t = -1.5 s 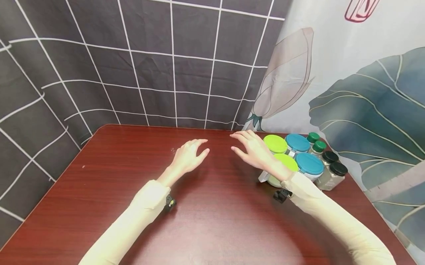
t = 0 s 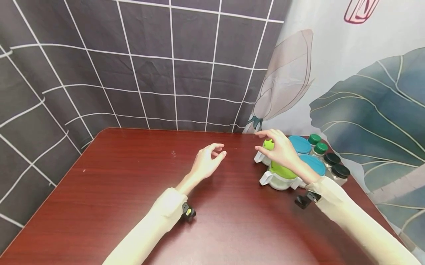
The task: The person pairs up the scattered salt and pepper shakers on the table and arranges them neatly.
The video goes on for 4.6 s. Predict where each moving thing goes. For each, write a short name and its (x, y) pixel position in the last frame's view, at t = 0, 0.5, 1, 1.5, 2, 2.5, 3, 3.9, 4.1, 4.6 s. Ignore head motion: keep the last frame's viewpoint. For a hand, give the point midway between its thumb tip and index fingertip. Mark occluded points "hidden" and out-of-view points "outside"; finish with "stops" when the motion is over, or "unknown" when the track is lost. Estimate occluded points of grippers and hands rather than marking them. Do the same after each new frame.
left hand: (228, 149) (235, 150) (243, 151) (250, 151) (255, 153) (259, 154) (263, 157) (268, 163) (270, 164) (272, 166)
right hand: (260, 141) (269, 140) (278, 139) (286, 137) (293, 137) (299, 137) (304, 137) (313, 138) (315, 138) (319, 140)

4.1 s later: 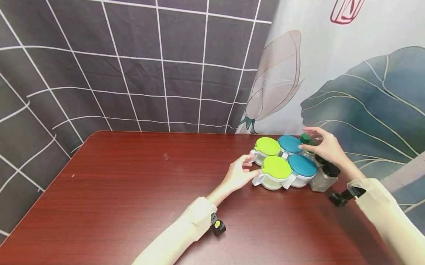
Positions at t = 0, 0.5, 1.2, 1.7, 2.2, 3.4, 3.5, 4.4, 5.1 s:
left hand: (261, 164) (263, 166) (265, 168) (267, 170) (268, 171) stops
right hand: (306, 138) (310, 140) (315, 140) (315, 141) (315, 143) (316, 144) (315, 144) (315, 146) (318, 145)

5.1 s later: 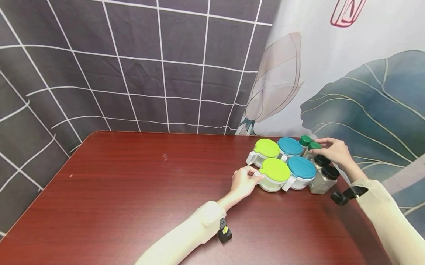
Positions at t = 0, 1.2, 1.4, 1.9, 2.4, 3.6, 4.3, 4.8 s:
white seasoning pot with lime green lid: (274, 174) (273, 175) (272, 174) (272, 173) (270, 172) (265, 171) (260, 168) (254, 168)
small shaker with dark green cap: (311, 151) (315, 150) (316, 149) (318, 147) (320, 146) (315, 143) (310, 141) (306, 142)
left hand: (265, 175) (264, 174) (263, 174) (262, 174) (260, 173) (254, 172) (249, 170) (244, 170)
right hand: (317, 147) (323, 143) (325, 143) (328, 142) (329, 140) (324, 137) (319, 135) (313, 134)

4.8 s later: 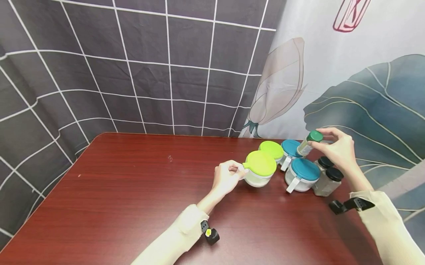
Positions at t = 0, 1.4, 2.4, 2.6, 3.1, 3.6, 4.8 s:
white seasoning pot with lime green lid: (259, 169) (243, 165) (231, 165) (229, 165) (223, 163) (216, 160) (202, 156)
small shaker with dark green cap: (309, 144) (292, 145) (275, 147) (273, 148) (264, 150) (256, 151) (234, 151)
left hand: (248, 170) (233, 168) (221, 169) (219, 169) (213, 166) (206, 165) (192, 161)
right hand: (317, 136) (299, 139) (282, 141) (279, 142) (271, 143) (262, 142) (238, 144)

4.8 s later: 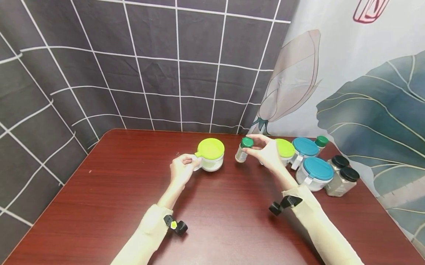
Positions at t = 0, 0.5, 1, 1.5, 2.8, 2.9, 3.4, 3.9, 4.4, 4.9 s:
white seasoning pot with lime green lid: (211, 155) (204, 153) (199, 149) (196, 148) (188, 144) (187, 144) (184, 143) (182, 143) stops
small shaker with dark green cap: (244, 149) (235, 149) (229, 148) (226, 145) (214, 141) (213, 141) (209, 142) (205, 142) (200, 143) (201, 143)
left hand: (201, 159) (195, 158) (191, 155) (187, 154) (180, 149) (179, 149) (176, 148) (175, 148) stops
right hand: (248, 143) (238, 142) (232, 141) (229, 139) (215, 134) (214, 134) (210, 135) (206, 135) (202, 135) (202, 136)

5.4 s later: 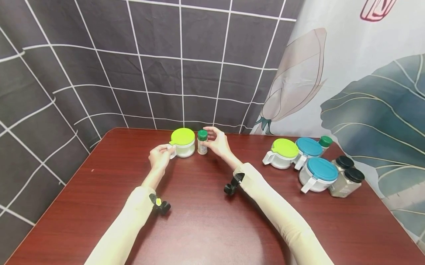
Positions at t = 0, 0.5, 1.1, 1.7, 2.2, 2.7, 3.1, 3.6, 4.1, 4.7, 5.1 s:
small shaker with dark green cap: (203, 142) (201, 142) (196, 142) (193, 142) stops
left hand: (175, 147) (172, 145) (169, 144) (165, 143) (165, 143) (162, 143) (159, 144) (162, 146) (167, 150) (180, 153) (186, 154)
right hand: (205, 136) (203, 138) (199, 137) (195, 138) (194, 137) (195, 138) (198, 138) (204, 139) (206, 141) (208, 143) (211, 145)

